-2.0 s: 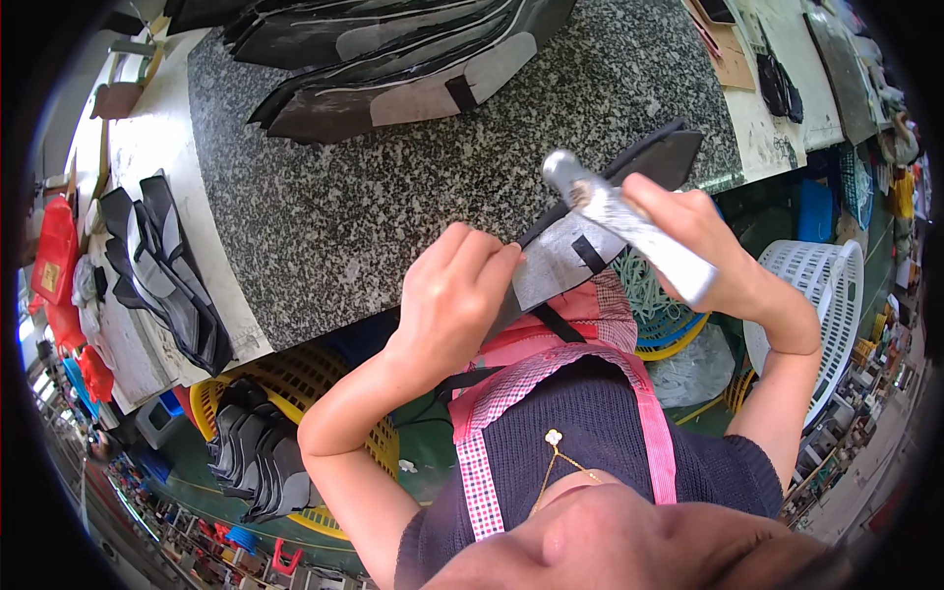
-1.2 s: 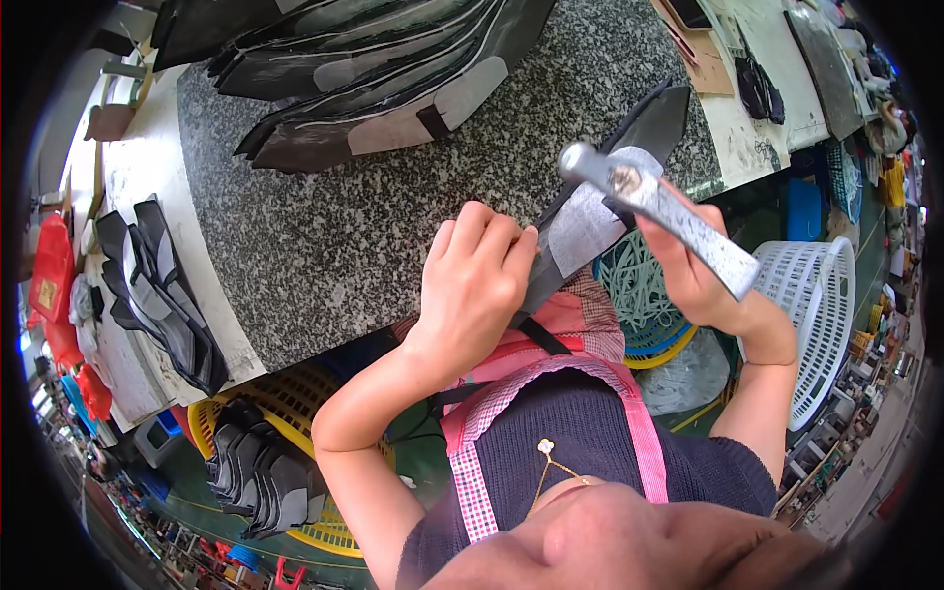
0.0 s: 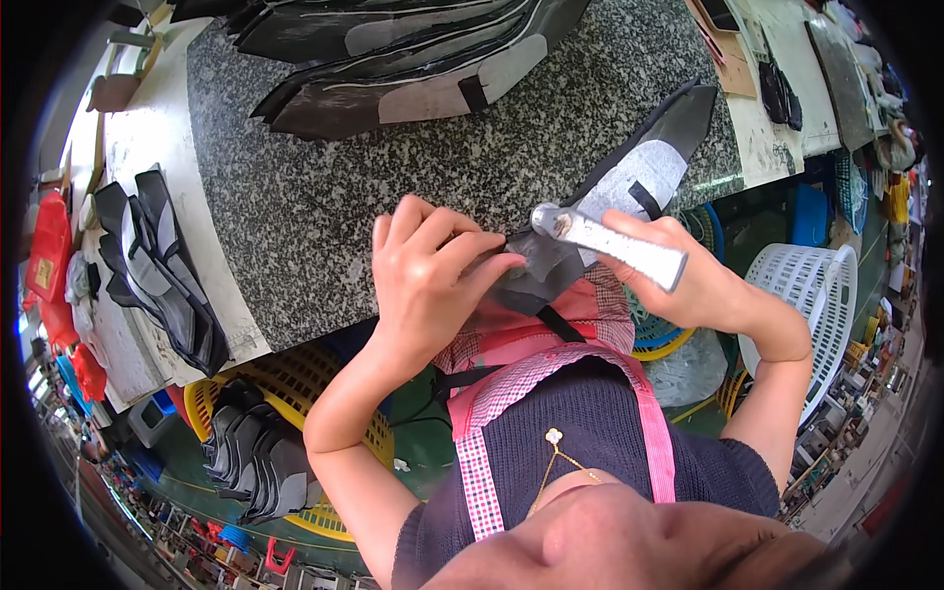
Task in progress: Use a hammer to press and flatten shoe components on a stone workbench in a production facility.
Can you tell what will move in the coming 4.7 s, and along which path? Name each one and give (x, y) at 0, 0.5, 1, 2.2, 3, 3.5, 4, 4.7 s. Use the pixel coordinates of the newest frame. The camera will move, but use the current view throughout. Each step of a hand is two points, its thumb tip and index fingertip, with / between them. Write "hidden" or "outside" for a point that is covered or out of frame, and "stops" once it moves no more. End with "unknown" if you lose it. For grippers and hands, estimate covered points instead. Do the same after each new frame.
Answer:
metal hammer with wooden handle: (608, 243) (613, 247) (592, 244) (523, 55) (613, 67) (663, 222) (669, 232) (648, 175)
black and grey shoe upper piece: (617, 206) (617, 209) (620, 196) (160, 269) stops
black and grey shoe upper piece: (440, 94) (440, 94) (440, 94) (449, 91) (560, 254) (523, 244) (513, 250) (514, 248)
left hand: (510, 259)/(498, 243) (506, 271)/(506, 249) (557, 298)/(564, 259) (444, 112)/(412, 63) (538, 270)/(535, 230) (577, 186)/(572, 139) (574, 173)/(575, 160) (579, 175)/(576, 162)
right hand: (613, 270)/(615, 248) (616, 272)/(612, 245) (594, 279)/(597, 239) (547, 68)/(537, 49) (623, 94)/(612, 77) (661, 247)/(651, 218) (667, 264)/(655, 233) (628, 201)/(643, 168)

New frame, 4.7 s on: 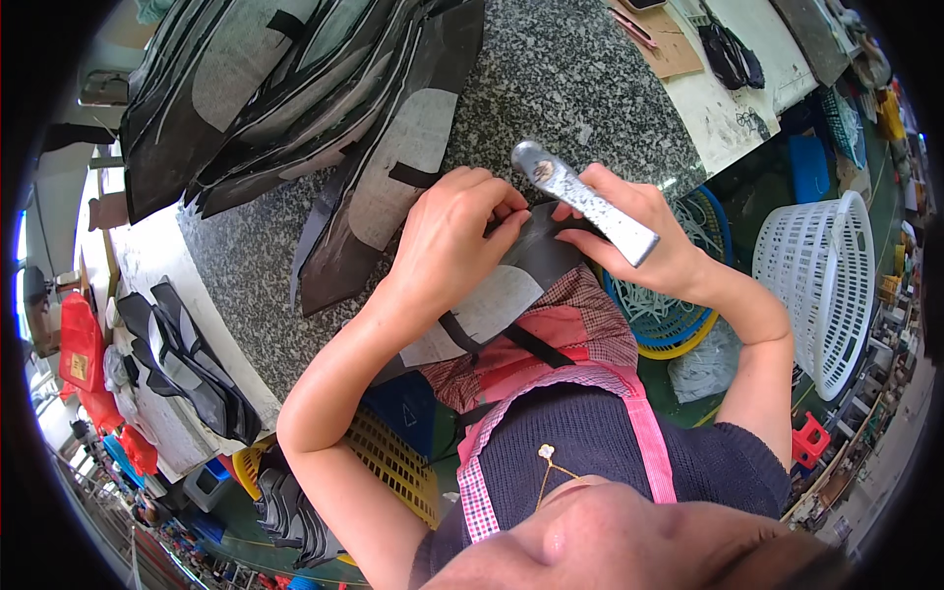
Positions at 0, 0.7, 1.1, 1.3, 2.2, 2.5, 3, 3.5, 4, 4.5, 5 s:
metal hammer with wooden handle: (586, 201) (625, 198) (623, 198) (598, 214) (575, 263) (582, 271) (556, 294) (608, 195) (613, 210) (615, 213) (562, 295)
black and grey shoe upper piece: (469, 307) (469, 312) (467, 314) (466, 316) (474, 324) (468, 325) (482, 324) (527, 273) (538, 274) stops
left hand: (518, 220)/(512, 209) (508, 230)/(518, 221) (508, 236)/(511, 229) (514, 242)/(508, 229) (497, 274)/(498, 260) (487, 299)/(501, 273) (470, 313)/(488, 294) (522, 245)/(514, 229) (503, 287)/(520, 238) (501, 287)/(507, 270) (482, 318)/(483, 289)
right hand: (573, 232)/(577, 196) (636, 221)/(626, 210) (628, 230)/(614, 214) (607, 242)/(597, 226) (595, 272)/(588, 253) (590, 283)/(584, 262) (583, 296)/(571, 270) (615, 218)/(604, 195) (621, 234)/(605, 206) (604, 242)/(603, 223) (579, 301)/(568, 280)

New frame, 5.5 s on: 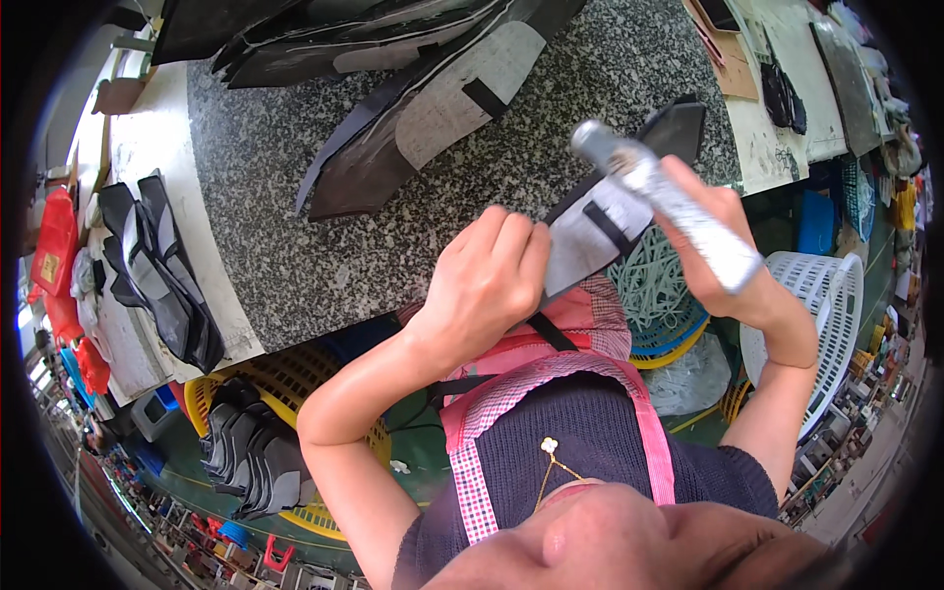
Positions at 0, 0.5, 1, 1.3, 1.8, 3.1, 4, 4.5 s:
metal hammer with wooden handle: (664, 198) (659, 224) (615, 250) (604, 269) (602, 242) (682, 162) (752, 134) (623, 42)
black and grey shoe upper piece: (587, 236) (612, 210) (620, 196) (620, 197) (613, 191) (586, 214) (156, 269) (156, 269)
black and grey shoe upper piece: (463, 100) (463, 100) (463, 100) (463, 100) (463, 100) (463, 100) (440, 114) (442, 66)
left hand: (527, 261)/(543, 229) (538, 250)/(546, 221) (519, 255)/(526, 227) (506, 261)/(511, 237) (500, 265)/(493, 253) (534, 276)/(556, 232) (537, 100)/(473, 75) (469, 73)/(414, 66)
right hand: (654, 232)/(654, 203) (655, 246)/(653, 218) (631, 264)/(620, 236) (621, 281)/(616, 254) (609, 277)/(605, 249) (683, 213)/(668, 192) (781, 184)/(711, 187) (612, 70)/(598, 65)

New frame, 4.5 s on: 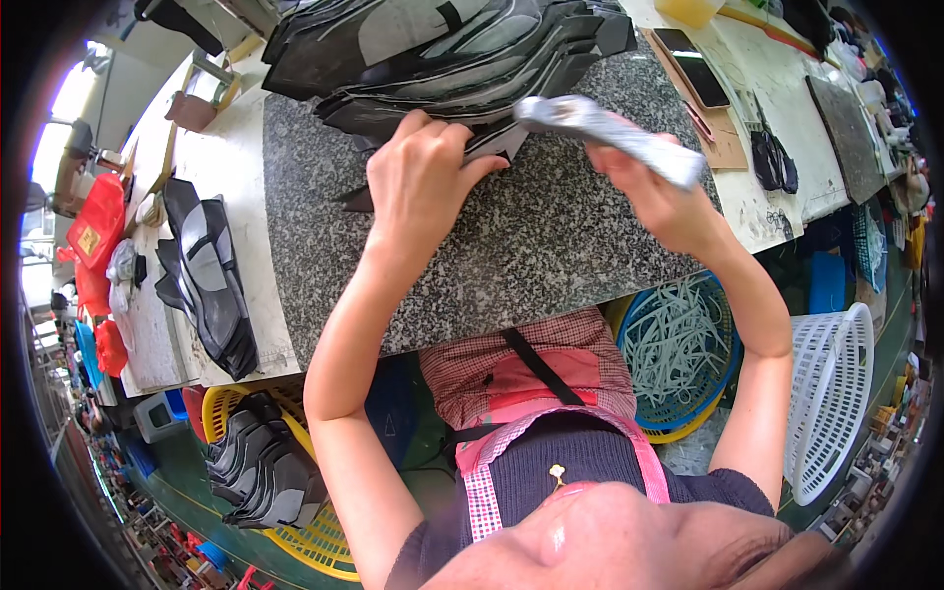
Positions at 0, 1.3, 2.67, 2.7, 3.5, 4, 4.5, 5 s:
metal hammer with wooden handle: (611, 136) (660, 281) (666, 259) (661, 268) (653, 261) (614, 305) (617, 298) (654, 242)
black and grey shoe upper piece: (479, 153) (511, 323) (523, 324) (523, 326) (520, 329) (524, 336) (530, 330) (567, 296)
left hand: (500, 161)/(459, 152) (580, 270)/(585, 235) (553, 290)/(571, 269) (554, 292)/(570, 270) (543, 305)/(559, 280) (539, 302)/(546, 288) (525, 311)/(543, 295) (557, 268)/(563, 248)
right hand: (601, 159)/(594, 155) (654, 299)/(643, 283) (653, 287)/(649, 269) (650, 291)/(646, 275) (648, 292)/(630, 254) (631, 313)/(621, 287) (634, 316)/(626, 294) (654, 259)/(652, 243)

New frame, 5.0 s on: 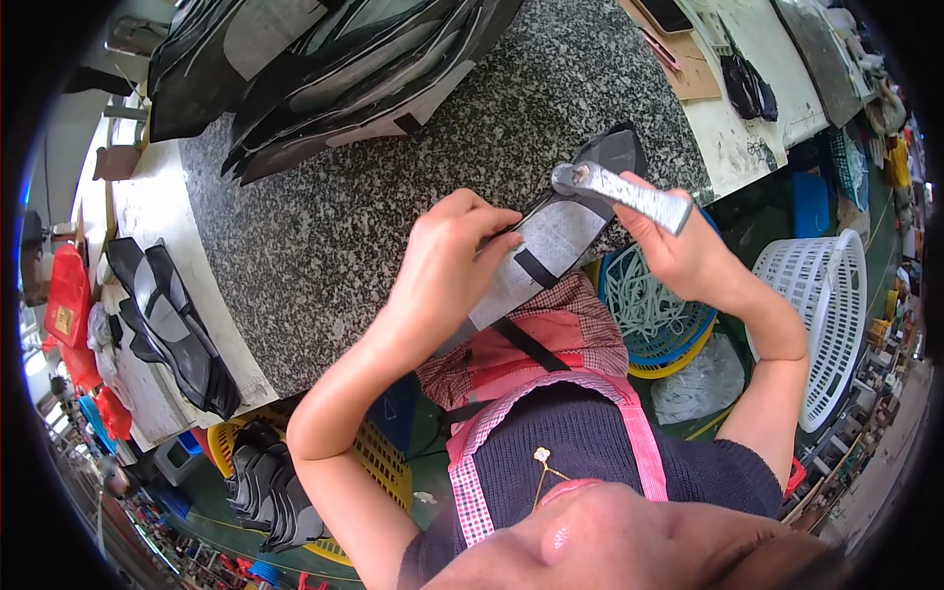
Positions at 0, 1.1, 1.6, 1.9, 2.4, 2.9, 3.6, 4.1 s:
metal hammer with wooden handle: (622, 193) (597, 212) (554, 274) (555, 286) (573, 246) (607, 253) (554, 295) (544, 299)
black and grey shoe upper piece: (531, 265) (521, 279) (508, 283) (501, 285) (494, 283) (542, 262) (535, 253) (529, 251)
left hand: (514, 239)/(516, 215) (489, 278)/(494, 258) (466, 302)/(476, 275) (461, 313)/(466, 291) (464, 306)/(462, 295) (488, 302)/(490, 286) (470, 308)/(464, 294) (463, 321)/(461, 306)
right hand: (625, 214)/(619, 194) (600, 239)/(574, 214) (580, 284)/(558, 260) (563, 293)/(551, 279) (583, 278)/(568, 252) (597, 286)/(582, 259) (580, 311)/(557, 285) (566, 314)/(546, 287)

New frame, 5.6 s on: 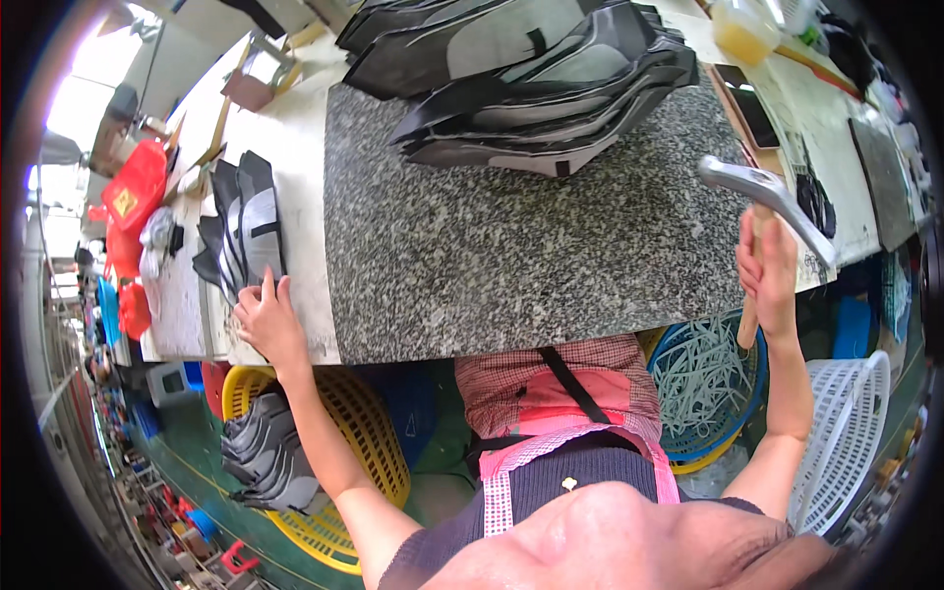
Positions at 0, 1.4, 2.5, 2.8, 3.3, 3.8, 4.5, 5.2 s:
metal hammer with wooden handle: (764, 199) (610, 131) (693, 327) (691, 334) (692, 334) (685, 310) (664, 336) (670, 345)
black and grey shoe upper piece: (531, 161) (673, 393) (561, 346) (572, 348) (556, 348) (553, 347) (560, 356) (556, 357)
left hand: (280, 282)/(271, 259) (628, 382)/(638, 358) (612, 286)/(622, 280) (614, 306)/(614, 286) (610, 300)/(615, 291) (600, 309)/(611, 298) (588, 325)/(598, 308) (573, 347)/(590, 323)
right hand: (774, 217)/(741, 232) (620, 149)/(635, 144) (692, 350)/(683, 315) (692, 352)/(689, 331) (695, 352)/(691, 330) (693, 333)/(685, 312) (665, 346)/(672, 327) (667, 356)/(657, 326)

